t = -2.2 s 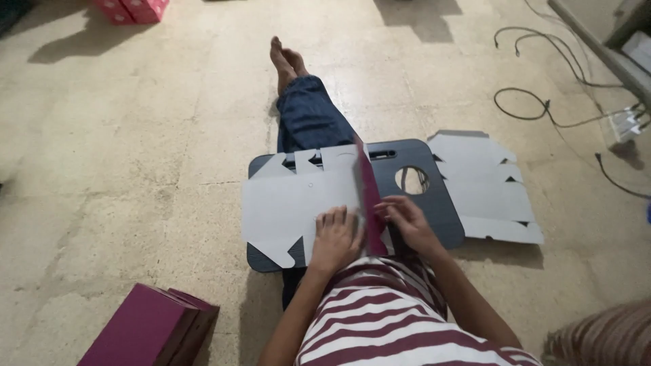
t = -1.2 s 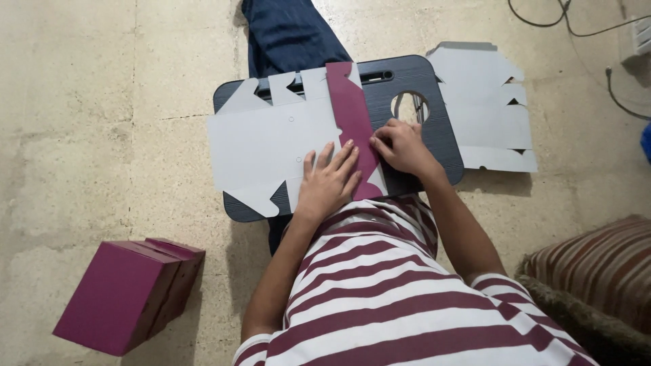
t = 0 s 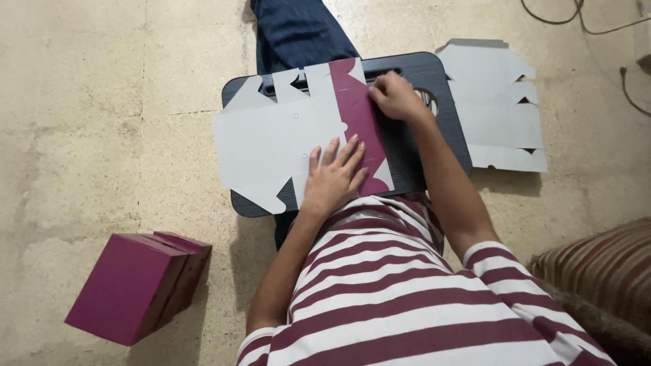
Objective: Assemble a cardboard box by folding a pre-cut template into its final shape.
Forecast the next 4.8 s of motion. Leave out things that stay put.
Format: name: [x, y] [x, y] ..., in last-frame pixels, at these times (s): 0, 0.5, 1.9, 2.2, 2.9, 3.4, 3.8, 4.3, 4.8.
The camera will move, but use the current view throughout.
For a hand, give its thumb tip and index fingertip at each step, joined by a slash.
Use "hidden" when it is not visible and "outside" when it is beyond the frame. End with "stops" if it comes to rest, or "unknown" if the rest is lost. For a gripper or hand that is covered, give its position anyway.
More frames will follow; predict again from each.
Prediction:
magenta and white cardboard box template: [305, 134] [306, 132] [308, 137] [312, 134] [324, 137] [320, 136] [317, 137] [312, 137] [312, 135]
left hand: [368, 170]/[365, 146] [367, 172]/[366, 147] [367, 171]/[366, 146] [369, 171]/[368, 143] [368, 177]/[353, 130] [316, 176]/[301, 145] [334, 159]/[328, 141] [344, 159]/[335, 132] [346, 158]/[343, 133]
right hand: [368, 92]/[371, 95] [380, 155]/[383, 156] [397, 152]/[390, 136] [410, 134]/[403, 120] [361, 143]/[364, 115] [352, 152]/[347, 135] [348, 153]/[345, 139] [353, 166]/[356, 165] [352, 143]/[357, 142]

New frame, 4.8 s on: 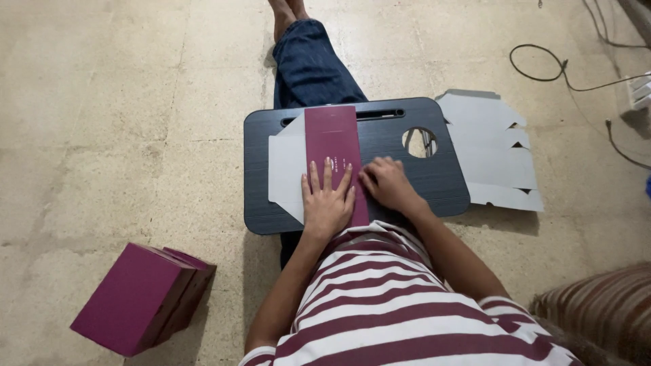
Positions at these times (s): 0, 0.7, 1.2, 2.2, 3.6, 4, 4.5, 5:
magenta and white cardboard box template: [323, 167] [324, 168] [324, 169] [324, 169] [328, 173] [332, 170] [349, 165] [344, 168]
left hand: [354, 189]/[352, 166] [356, 191]/[354, 168] [357, 191]/[354, 169] [353, 190]/[352, 167] [338, 174]/[339, 167] [331, 161]/[338, 155] [369, 191]/[368, 184] [299, 191]/[283, 182]
right hand: [360, 176]/[364, 175] [360, 185]/[364, 185] [355, 141]/[361, 142] [360, 200]/[365, 198] [369, 212]/[366, 187] [361, 203]/[358, 180] [421, 176]/[402, 164] [387, 198]/[399, 166]

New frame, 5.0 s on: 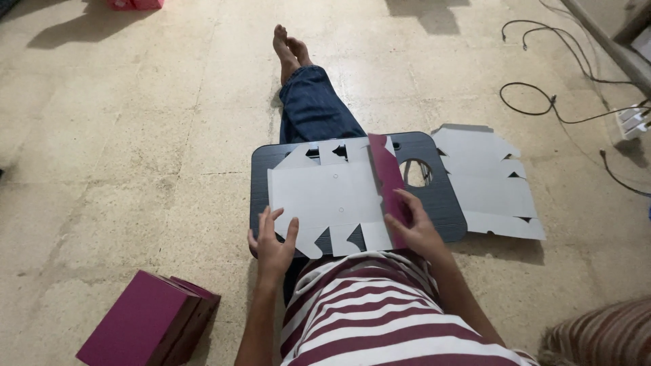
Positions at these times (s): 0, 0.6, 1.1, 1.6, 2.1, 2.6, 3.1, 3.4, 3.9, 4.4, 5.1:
magenta and white cardboard box template: [341, 197] [353, 195] [365, 193] [370, 196] [376, 194] [380, 197] [383, 198] [382, 198] [383, 200] [378, 196] [373, 199]
left hand: [299, 219]/[284, 211] [339, 212]/[326, 192] [352, 223]/[338, 201] [356, 226]/[342, 203] [343, 233]/[340, 206] [325, 171]/[319, 170] [324, 170]/[317, 168] [322, 171]/[318, 171] [326, 193]/[325, 193] [329, 222]/[328, 225] [349, 242]/[332, 230]
right hand: [383, 225]/[393, 195] [370, 234]/[378, 199] [425, 206]/[431, 182] [389, 231]/[384, 219] [339, 225]/[337, 195] [342, 229]/[335, 207] [339, 236]/[338, 208] [337, 235]/[336, 207] [336, 235]/[336, 207] [335, 231]/[334, 205] [366, 198]/[362, 187]

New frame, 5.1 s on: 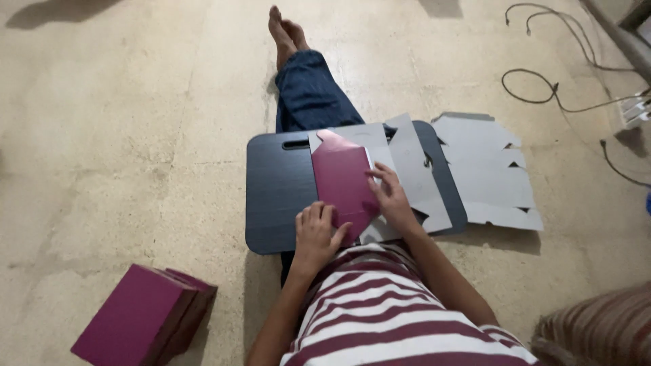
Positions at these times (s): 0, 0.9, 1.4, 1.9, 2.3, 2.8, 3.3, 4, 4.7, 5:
magenta and white cardboard box template: [376, 183] [341, 181] [336, 178] [323, 180] [316, 180] [309, 178] [311, 180] [312, 183] [312, 181] [315, 171]
left hand: [351, 227]/[334, 214] [270, 211]/[246, 190] [375, 236]/[373, 230] [364, 210]/[361, 208] [372, 199]/[365, 189] [362, 195]/[353, 185] [367, 196]/[362, 190] [370, 195]/[370, 207] [367, 190]/[370, 214] [360, 189]/[366, 214]
right hand: [369, 182]/[365, 170] [395, 209]/[384, 197] [416, 223]/[401, 211] [391, 201]/[388, 199] [389, 200]/[384, 204] [383, 200]/[372, 210] [380, 199]/[374, 215] [384, 196]/[385, 221] [379, 195]/[381, 218] [376, 196]/[379, 222]

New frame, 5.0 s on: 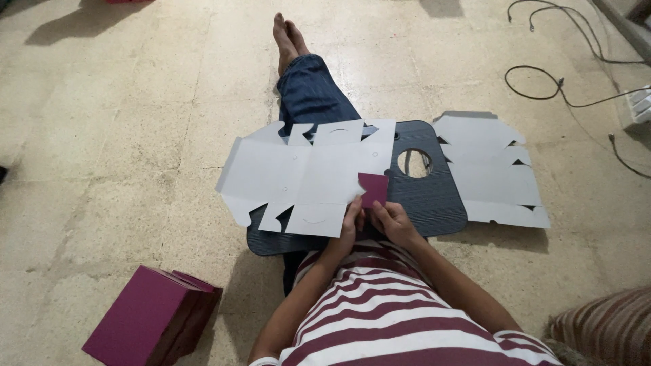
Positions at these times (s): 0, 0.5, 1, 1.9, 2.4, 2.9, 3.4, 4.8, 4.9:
magenta and white cardboard box template: [313, 177] [311, 186] [330, 179] [324, 177] [325, 177] [320, 176] [323, 184] [336, 173] [336, 173]
left hand: [357, 194]/[365, 218] [359, 196]/[367, 225] [372, 209]/[373, 213] [370, 216]/[352, 189] [354, 213]/[338, 186] [304, 236]/[299, 207] [354, 215]/[345, 194] [349, 195]/[353, 192] [349, 195]/[353, 193]
right hand: [374, 201]/[378, 227] [375, 201]/[379, 227] [396, 191]/[401, 213] [381, 200]/[392, 224] [387, 191]/[387, 200] [392, 217]/[407, 173] [330, 220]/[324, 177] [377, 189]/[367, 212] [382, 188]/[365, 211]

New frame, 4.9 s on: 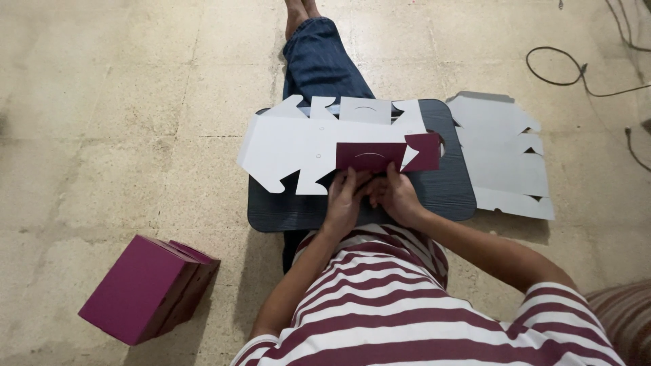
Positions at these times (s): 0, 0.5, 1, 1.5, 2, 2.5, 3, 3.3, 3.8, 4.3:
magenta and white cardboard box template: [343, 142] [342, 146] [339, 154] [341, 152] [348, 152] [354, 149] [353, 154] [359, 155] [360, 155] [376, 148]
left hand: [355, 166]/[360, 165] [366, 170]/[368, 167] [378, 172]/[384, 186] [380, 170]/[386, 191] [358, 165]/[376, 190] [364, 167]/[380, 193] [355, 164]/[369, 185] [361, 159]/[373, 183] [357, 158]/[367, 181] [389, 170]/[380, 163]
right hand: [390, 161]/[371, 184] [382, 167]/[372, 187] [387, 163]/[386, 183] [394, 167]/[390, 189] [399, 168]/[398, 193] [393, 169]/[384, 196] [403, 167]/[392, 192] [392, 170]/[382, 199] [387, 170]/[382, 194] [394, 168]/[388, 187]

